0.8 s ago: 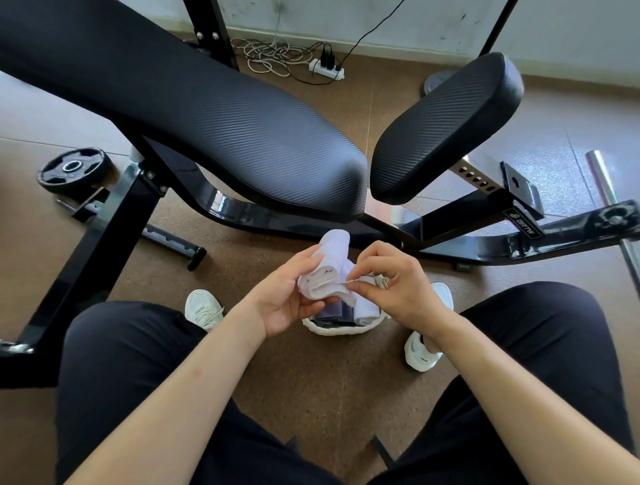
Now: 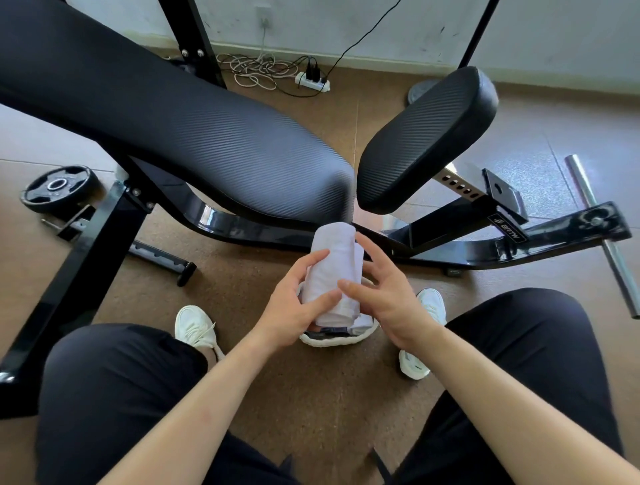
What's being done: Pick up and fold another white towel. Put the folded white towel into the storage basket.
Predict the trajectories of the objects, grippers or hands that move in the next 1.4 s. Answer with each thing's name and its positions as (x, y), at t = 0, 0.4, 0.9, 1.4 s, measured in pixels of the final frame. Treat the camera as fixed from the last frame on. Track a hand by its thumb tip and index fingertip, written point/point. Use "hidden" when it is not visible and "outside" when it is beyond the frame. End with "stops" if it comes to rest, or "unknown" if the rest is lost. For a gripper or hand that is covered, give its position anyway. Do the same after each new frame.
rolled white towel: (334, 274) (334, 269) (337, 279) (344, 296)
left hand: (340, 291)/(327, 250) (335, 287)/(332, 248) (338, 290)/(334, 265) (345, 306)/(342, 288)
right hand: (339, 284)/(354, 236) (342, 277)/(346, 231) (341, 294)/(341, 258) (341, 315)/(349, 282)

